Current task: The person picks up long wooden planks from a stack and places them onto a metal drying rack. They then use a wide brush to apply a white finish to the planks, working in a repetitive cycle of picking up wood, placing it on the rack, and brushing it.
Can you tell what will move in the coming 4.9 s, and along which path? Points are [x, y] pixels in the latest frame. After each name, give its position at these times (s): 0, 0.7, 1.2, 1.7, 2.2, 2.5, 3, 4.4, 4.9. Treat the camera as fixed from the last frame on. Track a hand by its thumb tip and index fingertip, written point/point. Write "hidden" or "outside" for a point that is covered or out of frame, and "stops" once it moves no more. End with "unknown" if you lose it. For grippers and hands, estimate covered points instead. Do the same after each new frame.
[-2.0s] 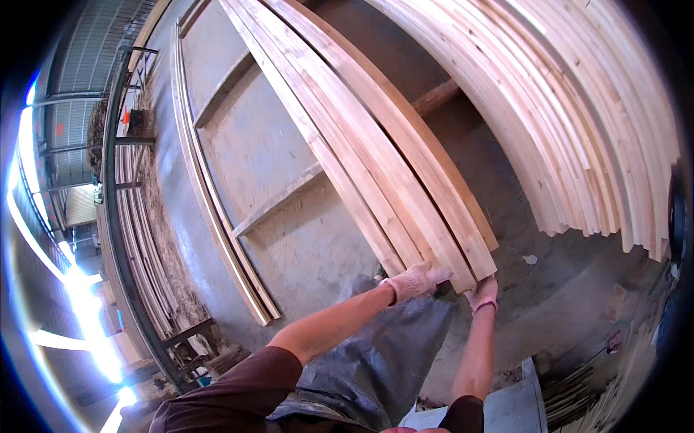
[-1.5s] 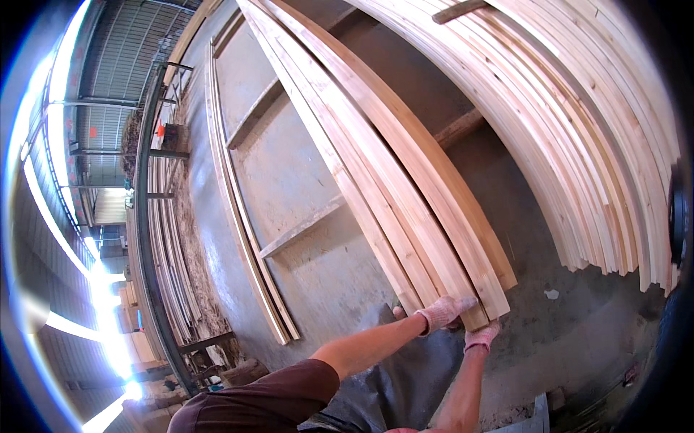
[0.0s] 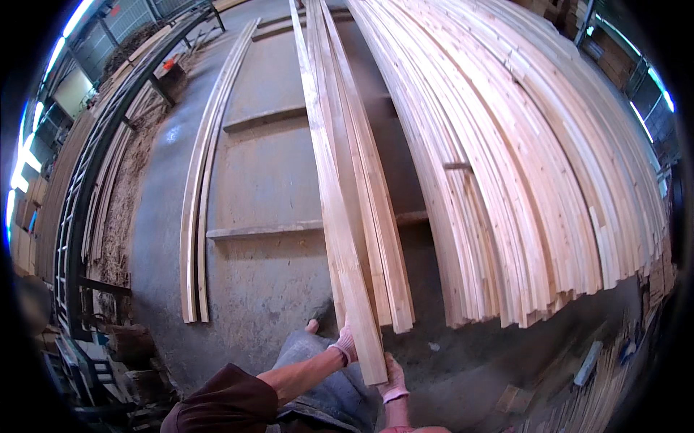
bundle of long wooden planks: [338, 211] [336, 220] [330, 240] [332, 242] [321, 233] [295, 232] [195, 216] [103, 238] [84, 238]
left hand: [354, 317]/[375, 321] [340, 302]/[362, 310] [322, 295]/[351, 305] [319, 283]/[343, 293] [307, 280]/[334, 290] [282, 290]/[314, 304] [182, 301]/[202, 310] [91, 320]/[101, 333] [74, 302]/[81, 311]
right hand: [387, 355]/[380, 355] [383, 351]/[371, 352] [368, 353]/[351, 352] [371, 362]/[353, 359] [364, 359]/[359, 357] [394, 338]/[385, 338] [344, 364]/[344, 369] [105, 239]/[109, 246] [81, 223]/[81, 233]

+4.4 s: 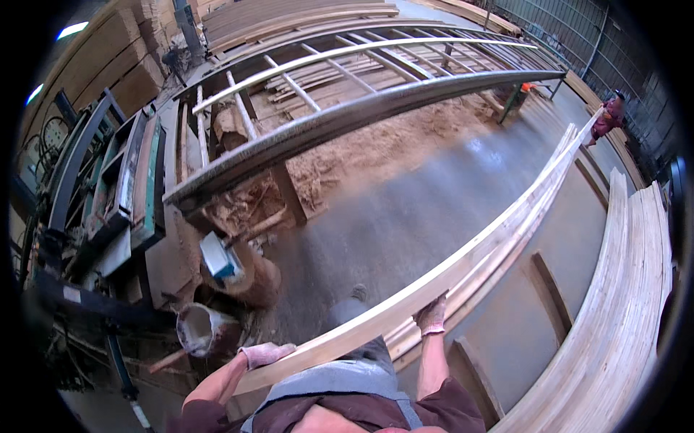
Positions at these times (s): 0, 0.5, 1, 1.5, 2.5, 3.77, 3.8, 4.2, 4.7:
bundle of long wooden planks: [445, 276] [403, 206] [324, 162] [356, 86] [345, 95] [326, 88] [326, 87] [336, 74] [342, 101]
left hand: [296, 346]/[288, 360] [260, 232]/[260, 257] [260, 134]/[247, 147] [202, 137]/[195, 152] [216, 141]/[208, 158] [214, 115]/[212, 125] [215, 111]/[214, 123] [215, 110]/[222, 108] [234, 150]/[229, 134]
right hand: [449, 287]/[428, 281] [429, 183]/[401, 178] [366, 108]/[353, 116] [284, 106]/[275, 119] [281, 112]/[279, 123] [271, 107]/[267, 110] [270, 106]/[267, 108] [267, 104]/[263, 98] [282, 110]/[281, 121]

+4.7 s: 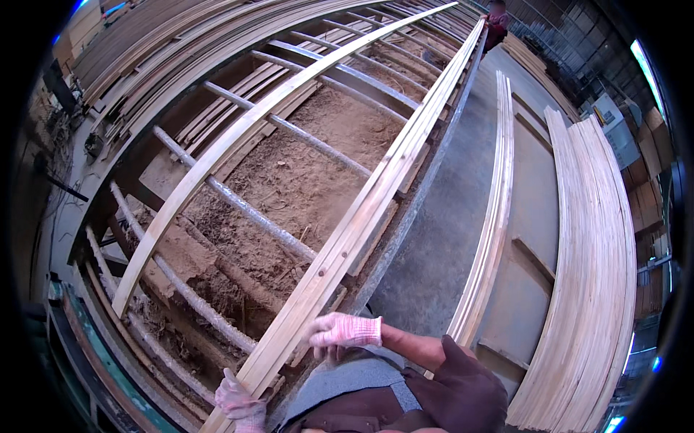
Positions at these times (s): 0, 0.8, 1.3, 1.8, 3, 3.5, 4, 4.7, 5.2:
bundle of long wooden planks: [352, 233] [305, 331] [317, 325] [400, 183] [400, 183] [400, 183] [400, 183] [400, 183] [291, 368]
single long wooden plank: hidden hidden [272, 349] [322, 184] [322, 166] [298, 126] [232, 107] [131, 210] [131, 210]
left hand: [251, 386]/[221, 369] [294, 396]/[247, 378] [269, 394]/[221, 381] [164, 400]/[152, 391] [185, 403]/[180, 390] [145, 387]/[131, 371] [75, 345]/[55, 333] [192, 303]/[160, 286] [307, 377]/[274, 390]
right hand: [311, 340]/[308, 343] [306, 327]/[309, 308] [300, 310]/[304, 301] [383, 146]/[366, 151] [350, 122]/[325, 131] [317, 109]/[291, 116] [246, 86]/[235, 93] [216, 193]/[218, 195] [326, 352]/[284, 344]

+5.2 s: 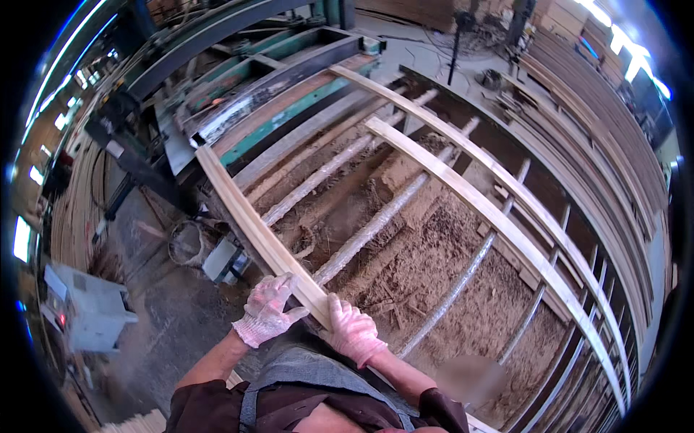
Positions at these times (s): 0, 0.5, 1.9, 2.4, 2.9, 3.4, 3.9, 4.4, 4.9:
bundle of long wooden planks: [309, 294] [331, 265] [293, 244] [280, 232] [284, 249] [313, 296] [322, 304] [344, 332] [320, 314]
left hand: [305, 313]/[296, 280] [249, 349]/[240, 336] [232, 348]/[233, 344] [256, 258]/[251, 237] [257, 254]/[257, 232] [250, 248]/[254, 233] [250, 250]/[248, 234] stops
right hand: [325, 336]/[339, 299] [334, 333]/[353, 303] [261, 247]/[271, 246] [262, 245]/[271, 245] [269, 246]/[283, 246] [268, 248]/[275, 248] [306, 224]/[314, 227] [385, 368]/[392, 372] [460, 203]/[454, 200]

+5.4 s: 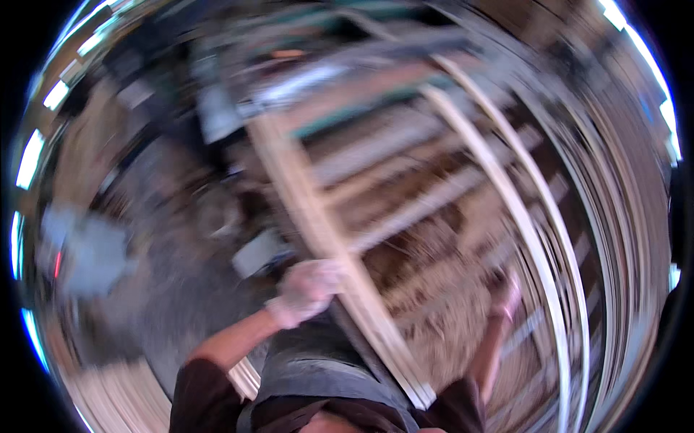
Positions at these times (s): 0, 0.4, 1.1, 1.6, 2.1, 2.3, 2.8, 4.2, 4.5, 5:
bundle of long wooden planks: [342, 276] [260, 215] hidden hidden hidden hidden hidden hidden hidden hidden
bundle of long wooden planks: hidden hidden [183, 430] [183, 430] [183, 430] [183, 430] [180, 383] [182, 400] [182, 403] [189, 412]
left hand: [335, 284]/[340, 277] [257, 335]/[255, 326] [140, 351]/[144, 347] [186, 382]/[188, 379] [131, 395]/[137, 390] [140, 392]/[147, 382] [158, 377]/[159, 367] [154, 376]/[157, 369] [153, 378]/[156, 371] [156, 385]/[159, 379]
right hand: [514, 268]/[505, 267] [261, 238]/[265, 235] [170, 292]/[174, 293] [123, 326]/[125, 324] [112, 343]/[114, 341] [126, 353]/[127, 350] [140, 356]/[143, 351] [136, 350]/[141, 350] [134, 356]/[139, 357] [139, 366]/[145, 366]

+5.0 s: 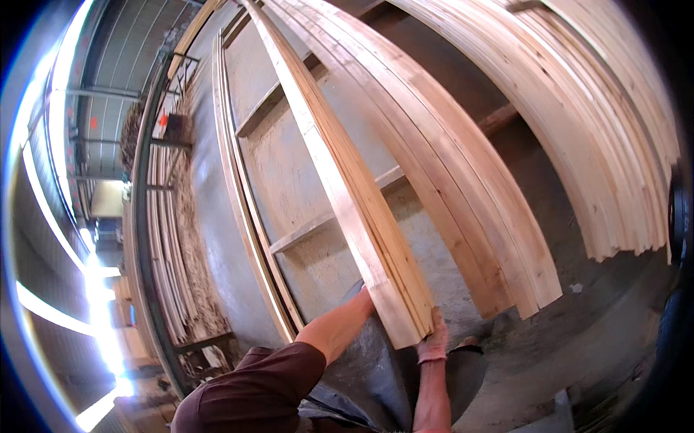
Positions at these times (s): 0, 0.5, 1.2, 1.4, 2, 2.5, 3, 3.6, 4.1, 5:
bundle of long wooden planks: [347, 189] [294, 224] [245, 258] [232, 269] [237, 298] [204, 313] [193, 325] [170, 308] [153, 316] [168, 326]
left hand: [390, 259]/[400, 267] [343, 343]/[360, 344] [276, 386]/[285, 381] [260, 402]/[275, 402] [242, 424]/[259, 429] [222, 424]/[235, 430] [212, 423]/[223, 428] [170, 368]/[176, 371] [154, 372]/[157, 373] [161, 359]/[168, 364]
right hand: [439, 308]/[427, 304] [375, 387]/[379, 383] [332, 337]/[346, 331] [288, 320]/[301, 323] [203, 326]/[209, 333] [192, 348]/[197, 354] [177, 341]/[180, 347] [171, 351]/[170, 350] [150, 352]/[150, 350] [132, 336]/[130, 331]

